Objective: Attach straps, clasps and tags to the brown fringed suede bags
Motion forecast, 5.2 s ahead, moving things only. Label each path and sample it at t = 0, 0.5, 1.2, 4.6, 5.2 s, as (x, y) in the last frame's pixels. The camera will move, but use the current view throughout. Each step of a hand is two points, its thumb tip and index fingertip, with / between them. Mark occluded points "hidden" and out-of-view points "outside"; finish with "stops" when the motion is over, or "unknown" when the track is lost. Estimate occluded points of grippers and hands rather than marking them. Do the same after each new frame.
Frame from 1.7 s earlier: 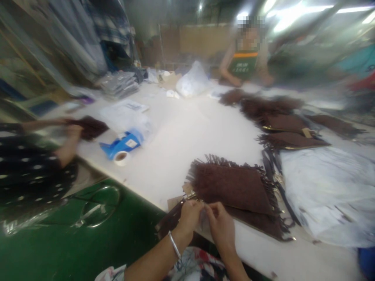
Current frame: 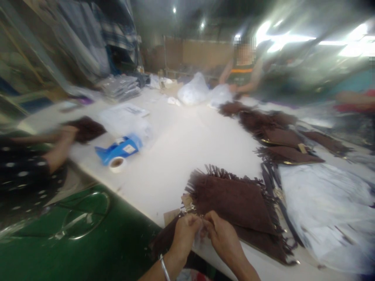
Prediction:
right hand: (208, 221)/(207, 226) (208, 219)/(206, 225) (207, 222)/(200, 220) outside (210, 223)/(204, 224)

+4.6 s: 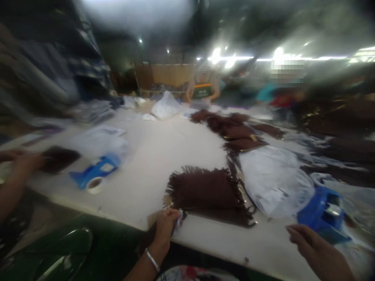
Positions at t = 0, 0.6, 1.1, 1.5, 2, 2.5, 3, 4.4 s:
right hand: (278, 233)/(275, 231) (186, 210)/(181, 213) (187, 211)/(180, 214) (186, 211)/(179, 213) (185, 209)/(176, 205) (184, 209)/(177, 205) (187, 210)/(181, 206) (185, 211)/(183, 215)

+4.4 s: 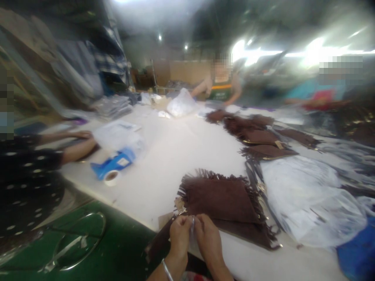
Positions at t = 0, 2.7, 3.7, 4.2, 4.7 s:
small tassel in clear plastic wrap: (193, 229) (199, 236) (195, 236) (192, 242) (194, 242)
right hand: (197, 219)/(195, 223) (199, 231)/(196, 223) (196, 229)/(196, 224) (193, 229)/(197, 228) (219, 223)/(214, 213)

